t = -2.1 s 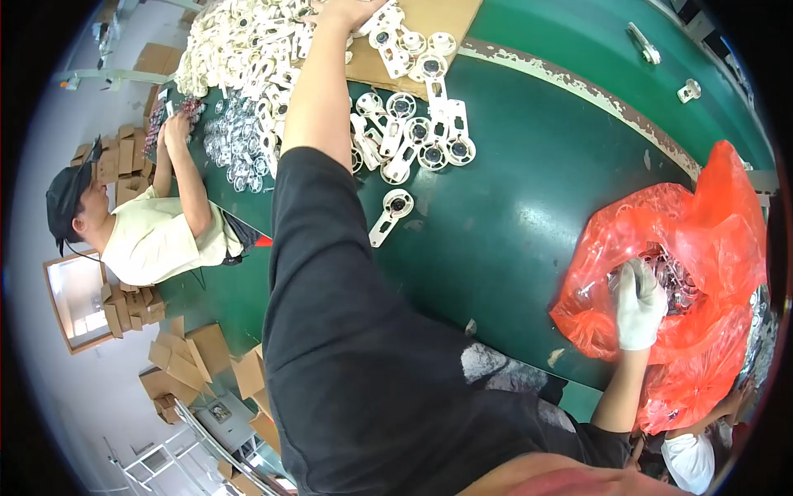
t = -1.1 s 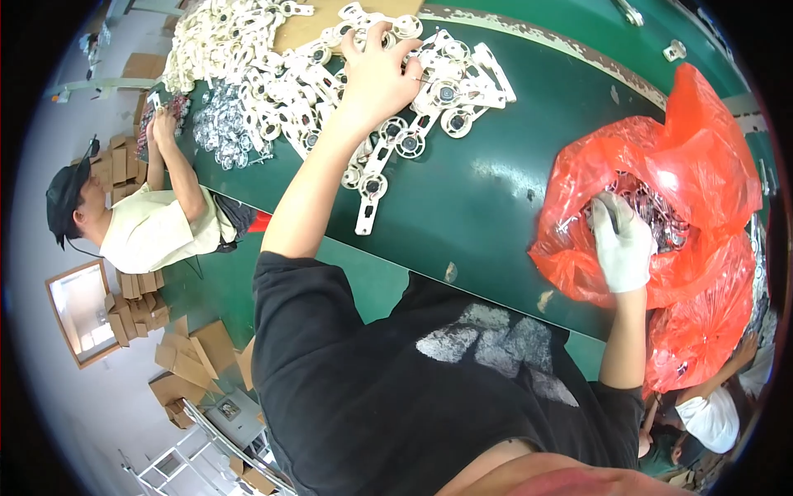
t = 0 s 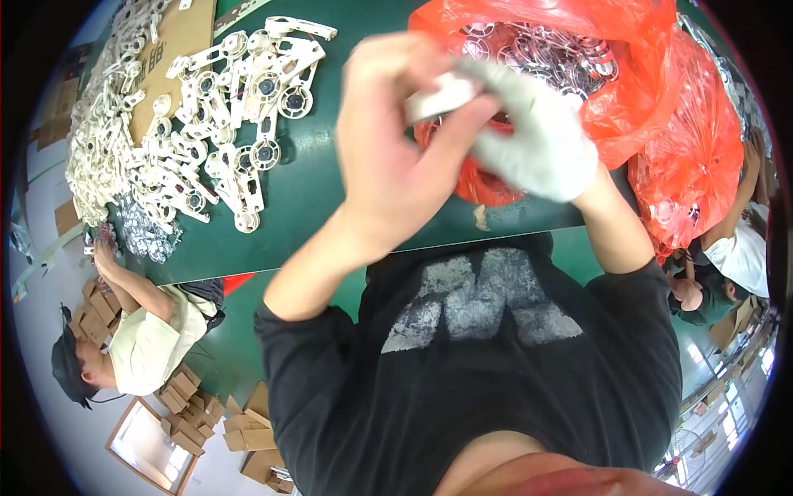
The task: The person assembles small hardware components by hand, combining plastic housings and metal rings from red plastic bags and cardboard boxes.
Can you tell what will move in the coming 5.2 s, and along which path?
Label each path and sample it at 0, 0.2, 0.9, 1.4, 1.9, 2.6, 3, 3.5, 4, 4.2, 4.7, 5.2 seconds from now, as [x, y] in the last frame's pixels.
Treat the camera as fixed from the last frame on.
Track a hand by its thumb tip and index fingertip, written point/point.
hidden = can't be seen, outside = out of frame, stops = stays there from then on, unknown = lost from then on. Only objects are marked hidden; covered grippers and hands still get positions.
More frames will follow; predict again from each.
white plastic housing: [444, 97] [578, 26] [493, 91] [495, 99] [486, 106] [492, 101] [496, 103] [487, 93] hidden hidden hidden hidden
chrome spoked ring: hidden hidden [471, 69] [482, 96] [472, 102] [477, 95] [485, 98] [477, 102] hidden hidden hidden hidden
white plastic housing: [299, 27] [299, 27] [299, 27] [299, 27] [299, 27] [299, 27] [299, 27] [299, 27] [299, 27] [299, 27] [433, 15] [611, 62]
left hand: [465, 103]/[435, 67] [510, 64]/[506, 25] [466, 60]/[483, 28] [491, 121]/[488, 49] [470, 133]/[486, 61] [471, 124]/[489, 58] [469, 121]/[500, 61] [498, 113]/[507, 66] outside outside outside [498, 114]/[525, 90]
right hand: [458, 129]/[447, 58] [556, 28]/[556, 12] [494, 95]/[492, 75] [482, 103]/[480, 78] [484, 110]/[483, 90] [486, 108]/[480, 85] [482, 126]/[477, 106] [465, 114]/[475, 84] [477, 89]/[475, 73] [477, 85]/[473, 76] [486, 82]/[493, 15] [601, 22]/[598, 19]

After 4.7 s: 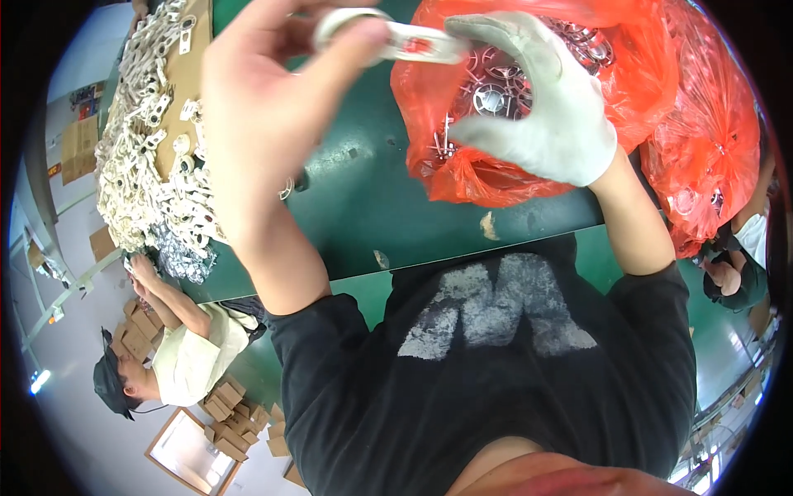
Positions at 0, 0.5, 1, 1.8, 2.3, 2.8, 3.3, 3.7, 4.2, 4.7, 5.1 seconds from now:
white plastic housing: [390, 40] [595, 45] [576, 32] [486, 95] [482, 113] [480, 103] [478, 114] [452, 121] hidden hidden hidden
chrome spoked ring: hidden hidden hidden [450, 85] [455, 107] [458, 97] [476, 132] [450, 139] hidden hidden hidden
white plastic housing: hidden hidden hidden hidden hidden hidden hidden hidden hidden [281, 131] [438, 79]
left hand: [359, 26]/outside [493, 121]/[515, 91] [469, 103]/[472, 83] [452, 86]/[457, 58] [469, 91]/[463, 72] [480, 126]/[456, 63] [484, 180]/[493, 79] [453, 133]/[463, 104] [281, 102]/[261, 76] [287, 131]/[272, 117] [430, 88]/[401, 39]
right hand: [466, 95]/[454, 22] [575, 1]/outside [525, 22]/[519, 17] [493, 106]/[491, 91] [487, 123]/[477, 101] [490, 117]/[475, 89] [457, 155]/[446, 135] [453, 161]/[461, 132] [461, 110]/[461, 96] [456, 122]/[451, 106] [464, 91]/[447, 57]

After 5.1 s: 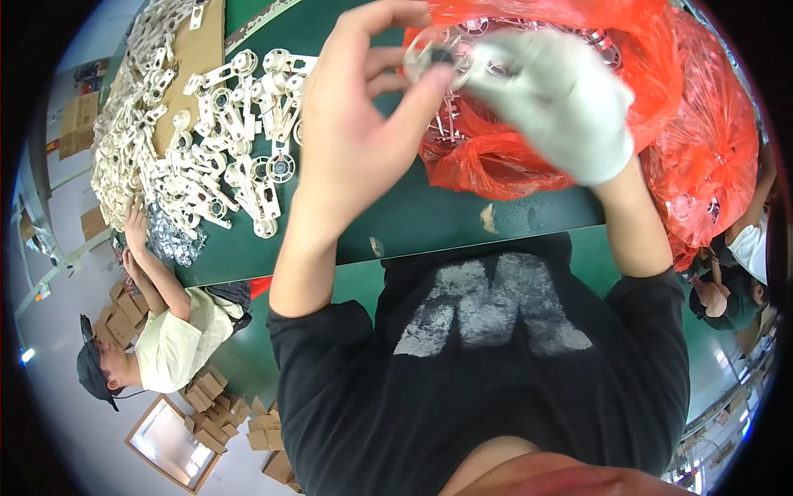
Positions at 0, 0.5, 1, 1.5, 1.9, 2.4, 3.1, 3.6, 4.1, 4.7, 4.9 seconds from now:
white plastic housing: [458, 63] [564, 11] [527, 14] [477, 72] [480, 82] [483, 91] [476, 122] hidden hidden hidden hidden
chrome spoked ring: hidden [471, 58] [455, 39] [440, 65] [448, 75] [449, 86] [474, 136] hidden hidden hidden hidden
white plastic housing: [287, 62] [287, 62] [287, 62] [287, 62] [287, 62] [287, 62] [287, 62] [287, 62] [295, 44] [519, 32] [518, 31]
left hand: [449, 70]/[427, 21] [478, 75]/[463, 37] [435, 29]/[427, 19] [443, 62]/[426, 28] [459, 102]/[437, 42] [459, 108]/[426, 46] [494, 143]/[494, 87] [258, 13]/[244, 10] [294, 38]/[284, 26] [453, 54]/[426, 9] [453, 59]/[420, 37]
right hand: [482, 79]/[469, 44] [527, 10]/outside [518, 25]/[523, 9] [472, 95]/[480, 58] [483, 99]/[484, 60] [491, 118]/[483, 77] [465, 152]/[470, 122] [474, 111]/[469, 86] [467, 111]/[459, 77] [511, 48]/[523, 25] [514, 49]/[524, 25]

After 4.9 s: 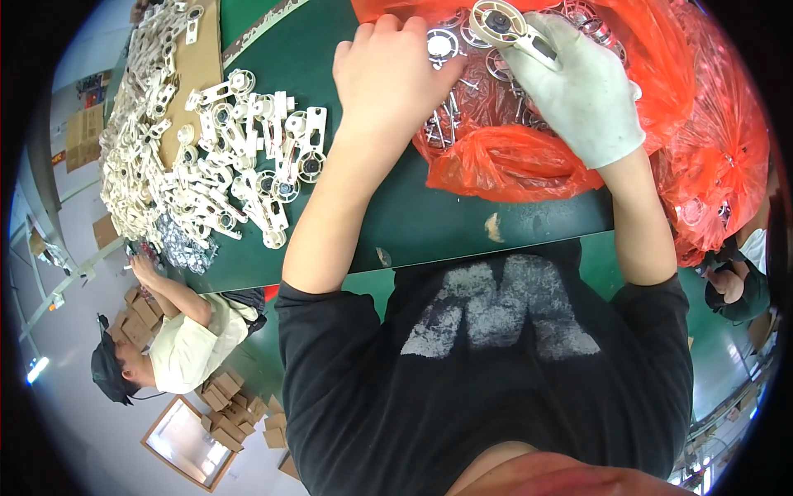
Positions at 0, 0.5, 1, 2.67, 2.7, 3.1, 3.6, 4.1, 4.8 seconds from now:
white plastic housing: [513, 32] [514, 31] [503, 66] [506, 102] [506, 103] [483, 102] [387, 94] hidden hidden
chrome spoked ring: [440, 46] [417, 44] [460, 58] [484, 105] [485, 106] [479, 115] [329, 105] hidden hidden
white plastic housing: hidden hidden hidden hidden hidden hidden hidden [243, 78] [182, 121]
left hand: [450, 62]/[414, 41] [424, 47]/[427, 20] [465, 58]/outside [470, 129]/[501, 87] [473, 133]/[506, 87] [491, 126]/[498, 71] [362, 63]/[365, 59] [240, 97]/[251, 65] [163, 116]/[164, 108]
right hand: [511, 51]/[520, 24] [510, 49]/[520, 24] [494, 77]/[498, 54] [474, 133]/[471, 121] [472, 134]/[471, 124] [467, 130]/[466, 99] [466, 122]/[463, 76] [480, 111]/[469, 74] [488, 99]/[479, 74]

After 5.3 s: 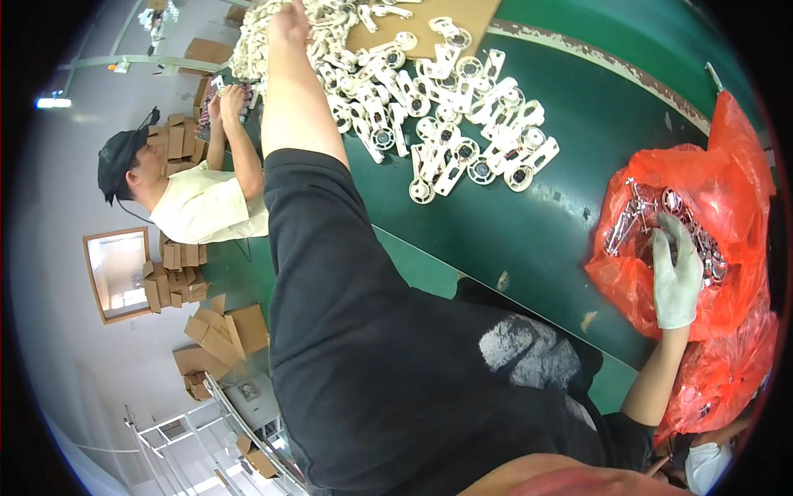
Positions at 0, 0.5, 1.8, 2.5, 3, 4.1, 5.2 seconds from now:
white plastic housing: hidden hidden [723, 224] [645, 235] [633, 236] [628, 246] hidden
chrome spoked ring: hidden hidden [661, 189] [645, 220] [624, 222] [621, 252] hidden
white plastic housing: hidden hidden [514, 50] [514, 50] [514, 50] [514, 50] [451, 22]
left hand: [295, 8]/[300, 6] [439, 68]/[424, 67] [651, 196]/[668, 180] [646, 208]/[652, 197] [615, 240]/[643, 206] [629, 275]/[654, 248] [429, 22]/[436, 13]
right hand: [661, 234]/[663, 216] [651, 233]/[653, 215] [710, 225]/[714, 209] [638, 238]/[650, 229] [629, 242]/[641, 230] [611, 258]/[629, 253] [634, 247]/[635, 234]

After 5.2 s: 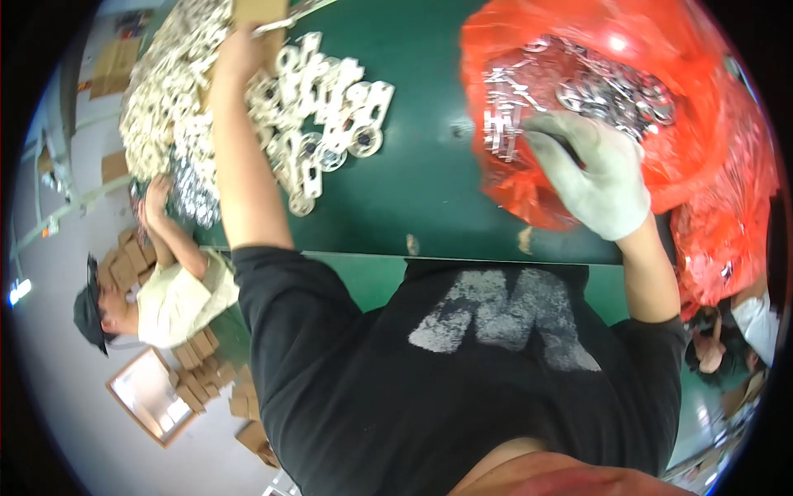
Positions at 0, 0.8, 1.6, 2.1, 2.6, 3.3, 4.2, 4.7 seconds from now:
white plastic housing: [273, 26] [667, 84] [593, 86] [584, 100] [580, 109] [570, 118] [593, 144] [559, 126]
chrome spoked ring: hidden [572, 93] [525, 81] [531, 85] [528, 87] [548, 115] [545, 129] [543, 137]
left hand: [256, 37]/[260, 24] [572, 106]/[578, 65] [532, 93]/[530, 74] [534, 93]/[530, 65] [537, 102]/[535, 76] [536, 141]/[563, 88] [534, 143]/[577, 114] [566, 156]/[578, 116]
right hand: [536, 141]/[532, 126] [628, 69]/[627, 52] [576, 99]/[572, 72] [553, 123]/[551, 106] [567, 117]/[563, 91] [558, 120]/[562, 99] [542, 155]/[538, 136] [533, 141]/[531, 117]

